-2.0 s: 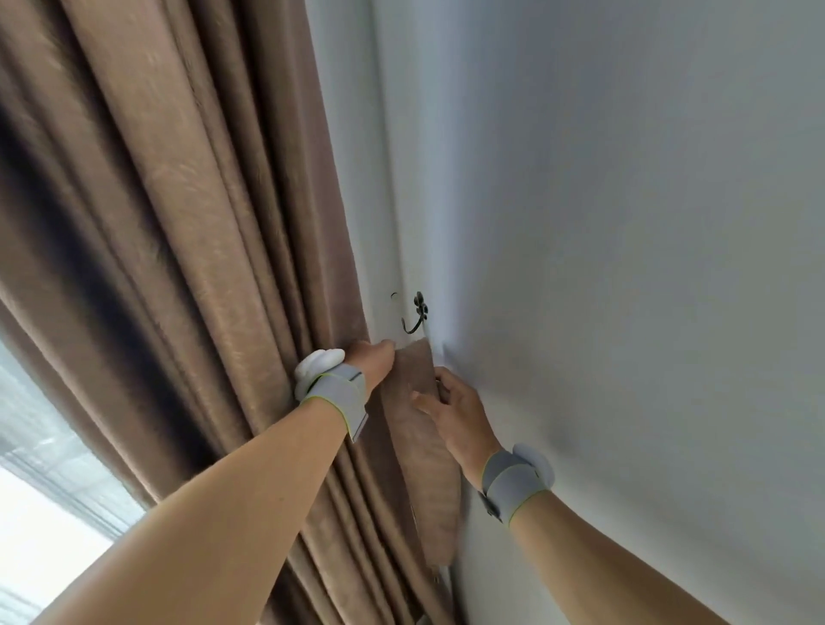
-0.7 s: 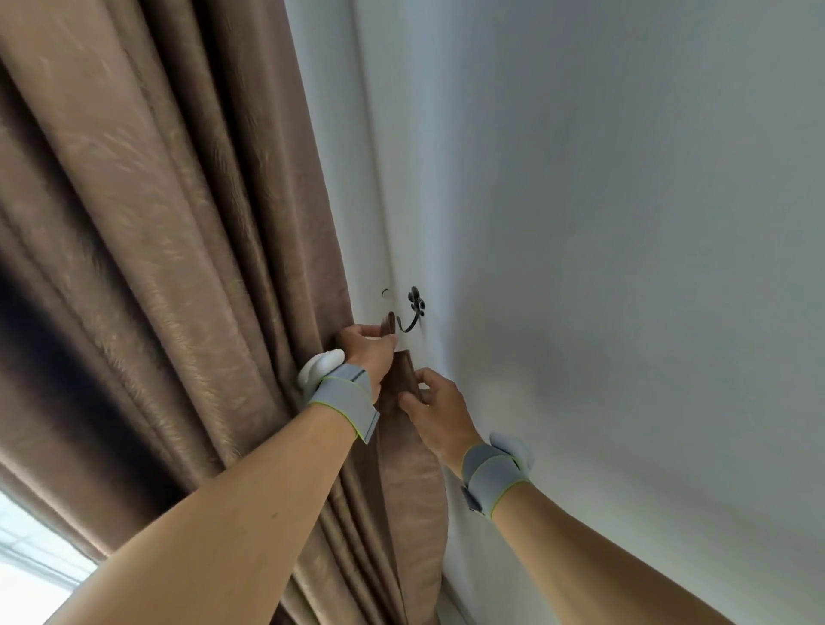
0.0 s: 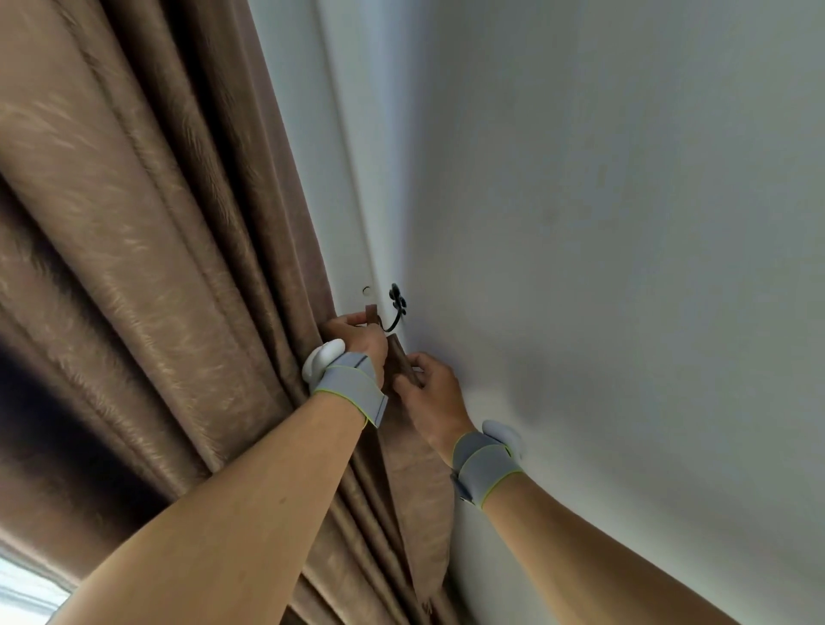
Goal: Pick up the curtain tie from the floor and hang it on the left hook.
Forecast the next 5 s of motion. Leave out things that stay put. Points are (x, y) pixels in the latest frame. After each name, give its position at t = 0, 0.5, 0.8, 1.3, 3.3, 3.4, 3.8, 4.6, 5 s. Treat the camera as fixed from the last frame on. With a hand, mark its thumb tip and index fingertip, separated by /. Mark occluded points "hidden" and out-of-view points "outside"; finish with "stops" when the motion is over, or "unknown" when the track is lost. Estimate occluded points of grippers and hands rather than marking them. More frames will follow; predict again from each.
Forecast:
brown fabric curtain tie: (418, 477) (418, 480) (420, 479) (427, 488) outside outside outside (385, 539) (396, 453)
left hand: (369, 322)/(369, 314) (364, 323)/(379, 305) (379, 315)/(384, 314) (403, 357)/(400, 354) unknown
right hand: (394, 378)/(388, 374) (397, 378)/(391, 376) (402, 375)/(396, 374) (421, 415)/(426, 434) outside outside outside (405, 422)/(393, 405) (373, 387)/(364, 384)

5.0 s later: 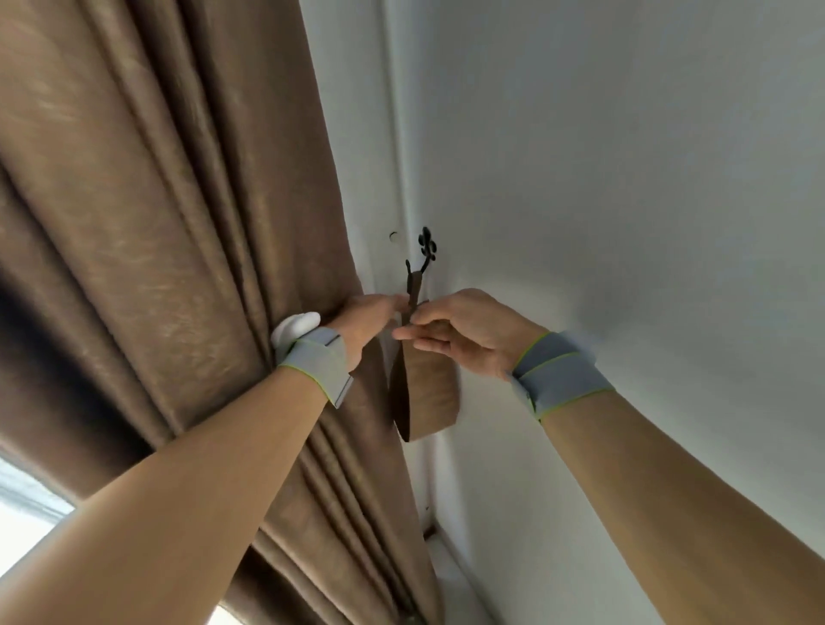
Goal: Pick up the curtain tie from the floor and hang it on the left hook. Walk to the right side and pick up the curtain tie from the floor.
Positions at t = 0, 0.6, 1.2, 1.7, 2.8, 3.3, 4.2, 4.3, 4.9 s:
brown fabric curtain tie: (427, 393) (412, 375) (415, 375) (415, 373) (418, 383) (426, 380) outside outside hidden
left hand: (410, 303)/(409, 312) (406, 302)/(403, 303) (394, 282)/(397, 279) (403, 274)/(401, 281) unknown
right hand: (410, 323)/(399, 322) (405, 299)/(400, 296) (402, 288)/(404, 296) (401, 283)/(398, 289) (423, 282)/(422, 297) (419, 293)/(410, 277) (258, 452)/(299, 372) outside/(76, 476) unknown

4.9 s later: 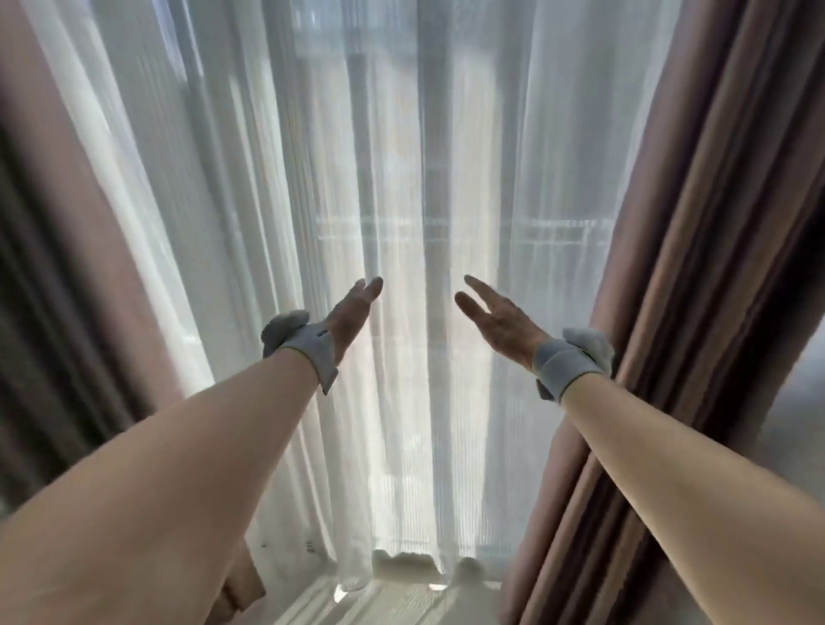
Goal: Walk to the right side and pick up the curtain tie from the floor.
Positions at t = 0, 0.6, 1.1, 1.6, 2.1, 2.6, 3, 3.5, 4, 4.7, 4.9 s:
left hand: (376, 275)/(367, 280) outside outside outside outside outside outside outside outside outside outside
right hand: (459, 293)/(465, 276) (31, 375)/(70, 341) outside outside outside outside outside outside outside outside outside

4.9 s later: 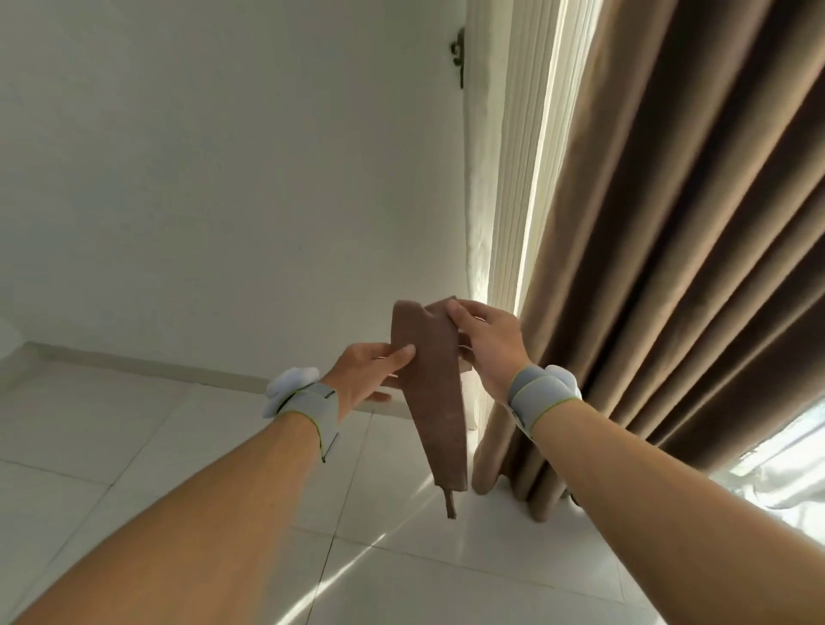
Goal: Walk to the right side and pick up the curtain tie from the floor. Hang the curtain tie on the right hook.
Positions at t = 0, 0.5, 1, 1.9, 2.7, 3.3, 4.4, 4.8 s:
brown fabric curtain tie: (429, 348) (440, 217) (409, 186) (352, 198) (426, 197) (424, 187) (455, 185) (454, 177)
left hand: (414, 345)/(415, 355) (431, 182)/(434, 185) (396, 106)/(409, 169) (410, 130)/(414, 136) (432, 66)/(442, 75) (446, 70)/(451, 75) (469, 72)/(464, 74) (463, 82)/(458, 87)
right hand: (446, 305)/(441, 304) (440, 183)/(442, 196) (416, 147)/(414, 152) (397, 173)/(404, 125) (429, 102)/(430, 118) (455, 66)/(446, 71) (469, 88)/(473, 87) (472, 91)/(473, 97)

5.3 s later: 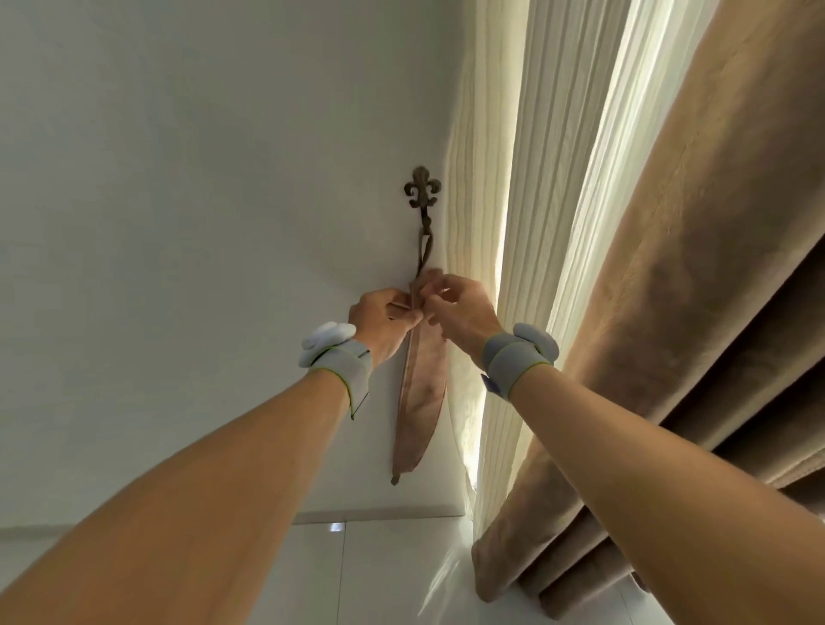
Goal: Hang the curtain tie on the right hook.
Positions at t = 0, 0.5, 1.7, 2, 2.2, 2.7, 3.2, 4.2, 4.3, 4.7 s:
brown fabric curtain tie: (424, 376) (424, 397) (426, 499) (392, 509) (394, 518) (421, 528) (414, 499) (404, 399) (406, 399) (396, 361)
left hand: (424, 315)/(421, 309) (411, 331)/(414, 337) (409, 572)/(414, 558) (406, 535)/(410, 491) (409, 534)/(413, 496) (427, 540)/(445, 563) (414, 571)/(409, 542) (376, 295)/(398, 305) (387, 284)/(406, 285) (414, 247)/(409, 244)
right hand: (429, 304)/(421, 298) (428, 398)/(426, 392) (457, 509)/(445, 477) outside/(418, 548) outside/(424, 560) (423, 591)/(437, 586) (416, 553)/(423, 507) (389, 318)/(385, 316) (390, 306)/(386, 309) (401, 237)/(399, 239)

